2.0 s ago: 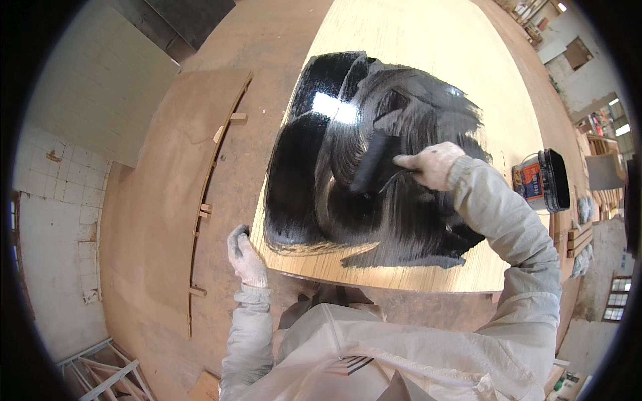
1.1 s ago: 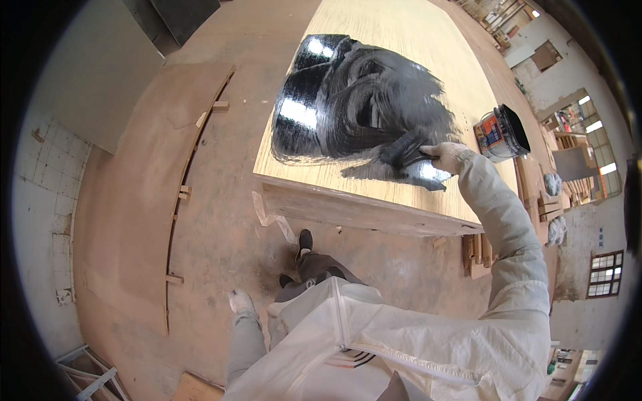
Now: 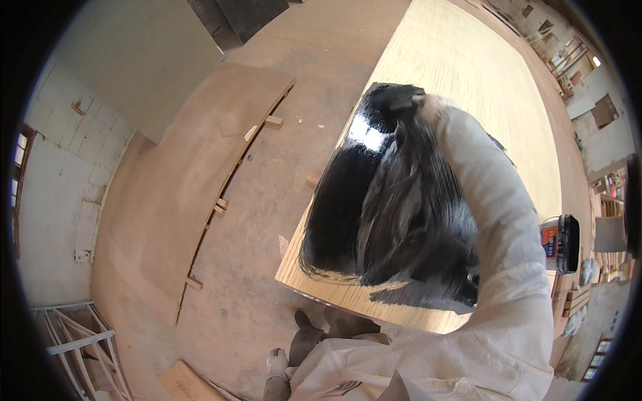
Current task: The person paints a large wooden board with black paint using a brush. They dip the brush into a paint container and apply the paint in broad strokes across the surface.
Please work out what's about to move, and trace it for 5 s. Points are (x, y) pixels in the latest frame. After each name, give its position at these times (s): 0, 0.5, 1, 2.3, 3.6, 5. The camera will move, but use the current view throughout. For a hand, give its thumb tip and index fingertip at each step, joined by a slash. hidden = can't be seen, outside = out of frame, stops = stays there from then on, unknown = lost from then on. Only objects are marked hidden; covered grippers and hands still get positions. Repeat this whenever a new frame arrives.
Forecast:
black wide paint brush: (399, 100) (400, 75) (384, 104) (336, 182) (396, 138) (322, 269)
left hand: (280, 349)/(280, 349) (274, 341)/(274, 340) (279, 349)/(279, 348) (276, 356)/(276, 354) (305, 381)/(305, 381) (333, 384)/(333, 383)
right hand: (422, 106)/(420, 103) (422, 80)/(419, 77) (406, 114)/(396, 104) (372, 190)/(360, 175) (426, 141)/(414, 131) (351, 251)/(340, 245)

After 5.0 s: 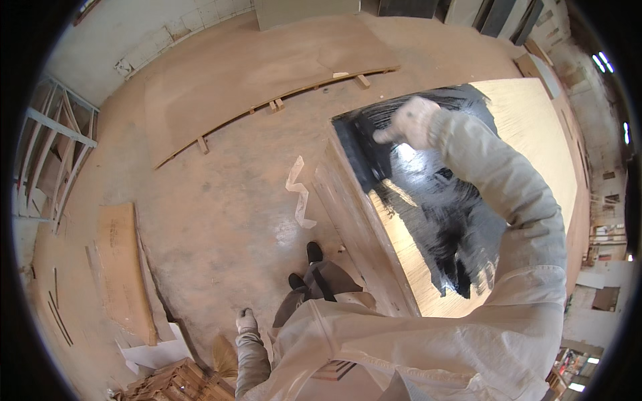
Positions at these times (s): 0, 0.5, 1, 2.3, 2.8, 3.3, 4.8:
black wide paint brush: (365, 146) (369, 147) (397, 163) (435, 226) (439, 235) (426, 269) (430, 268)
left hand: (249, 307)/(249, 307) (261, 322)/(261, 322) (260, 326)/(261, 326) (268, 322)/(270, 321) (259, 315)/(261, 314) (262, 312)/(263, 312) (279, 359)/(280, 358)
right hand: (398, 145)/(391, 139) (394, 146)/(405, 133) (426, 166)/(419, 156) (467, 220)/(450, 213) (467, 229)/(455, 216) (447, 268)/(448, 258) (454, 268)/(453, 252)

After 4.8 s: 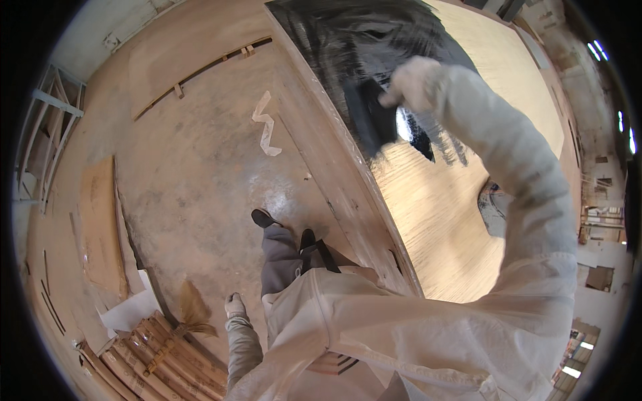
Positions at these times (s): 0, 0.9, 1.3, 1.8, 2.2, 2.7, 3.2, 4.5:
black wide paint brush: (372, 113) (373, 95) (407, 187) (407, 203) (403, 193) (410, 120) (387, 153) (361, 39)
left hand: (237, 292)/(239, 292) (240, 291)/(241, 291) (251, 293)/(252, 292) (233, 274)/(234, 274) (226, 260)/(225, 261) (193, 192)/(194, 193) (294, 137)/(311, 123) (321, 42)/(335, 34)
right hand: (399, 106)/(396, 96) (395, 88)/(392, 79) (433, 178)/(421, 171) (429, 198)/(423, 191) (434, 189)/(424, 183) (445, 131)/(433, 116) (376, 177)/(391, 167) (341, 37)/(351, 44)

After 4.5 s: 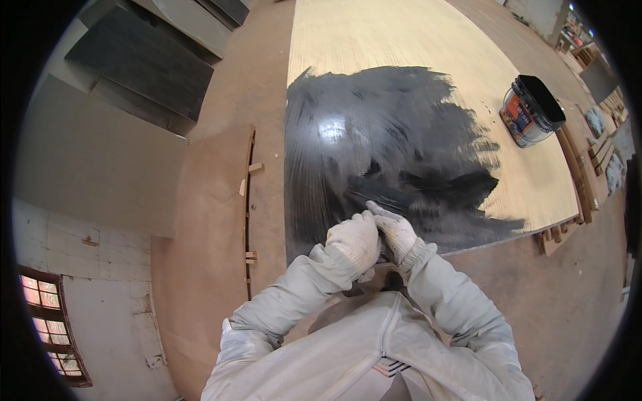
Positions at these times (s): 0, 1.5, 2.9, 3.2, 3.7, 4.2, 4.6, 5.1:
black wide paint brush: (376, 195) (294, 122) (293, 117) (294, 133) (307, 134) (322, 219) (371, 225) (350, 260)
left hand: (374, 239)/(362, 219) (266, 121)/(275, 116) (265, 118)/(275, 113) (267, 123)/(276, 120) (280, 135)/(289, 127) (294, 232)/(300, 217) (341, 243)/(341, 225) (335, 284)/(324, 270)
right hand: (372, 217)/(368, 203) (414, 282)/(415, 268) (402, 289)/(401, 277) (410, 299)/(408, 285) (424, 312)/(421, 297) (482, 314)/(478, 299) (498, 318)/(493, 304) (503, 311)/(497, 297)

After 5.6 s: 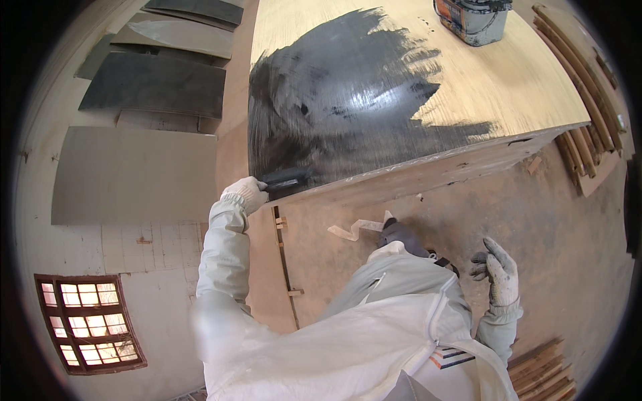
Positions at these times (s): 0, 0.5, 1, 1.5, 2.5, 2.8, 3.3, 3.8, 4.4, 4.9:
black wide paint brush: (283, 182) (294, 131) (379, 86) (377, 64) (346, 26) (353, 31) (377, 33) (366, 20) (372, 23) (365, 42)
left hand: (268, 195)/(268, 189) (271, 141)/(276, 130) (352, 90)/(359, 81) (347, 61)/(357, 56) (326, 28)/(331, 26) (334, 30)/(342, 30) (348, 27)/(357, 27) (345, 20)/(353, 17) (345, 20)/(360, 21) (330, 32)/(345, 33)
right hand: (489, 257)/(486, 240) (474, 244)/(471, 230) (478, 215)/(475, 201) (490, 225)/(489, 214) (494, 229)/(494, 222) (499, 224)/(499, 218) (498, 221)/(500, 214) (491, 222)/(492, 214) (489, 216)/(490, 209) (502, 218)/(500, 209)

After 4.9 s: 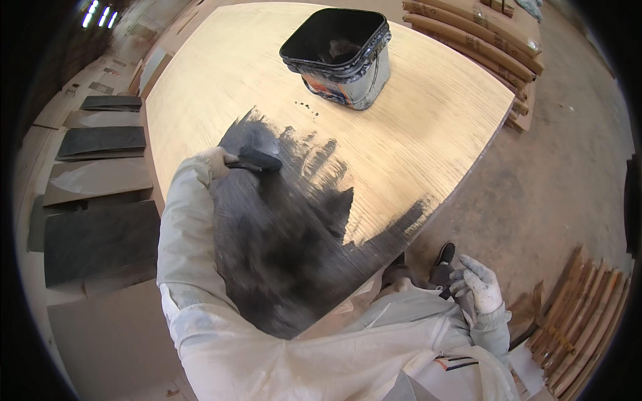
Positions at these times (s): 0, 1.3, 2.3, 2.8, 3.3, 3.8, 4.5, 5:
black wide paint brush: (257, 161) (309, 193) (312, 184) (302, 194) (295, 203) (297, 206) (329, 212) (438, 143)
left hand: (220, 172)/(234, 163) (273, 198)/(284, 181) (270, 201)/(283, 184) (269, 219)/(274, 203) (302, 241)/(294, 240) (298, 225)/(291, 228) (350, 228)/(329, 241) (454, 136)/(444, 133)
right hand: (467, 273)/(461, 258) (515, 231)/(503, 220) (492, 192)/(481, 184) (499, 166)/(486, 162) (534, 129)/(522, 128) (517, 100)/(507, 103) (477, 32)/(465, 38) (466, 36)/(456, 46)

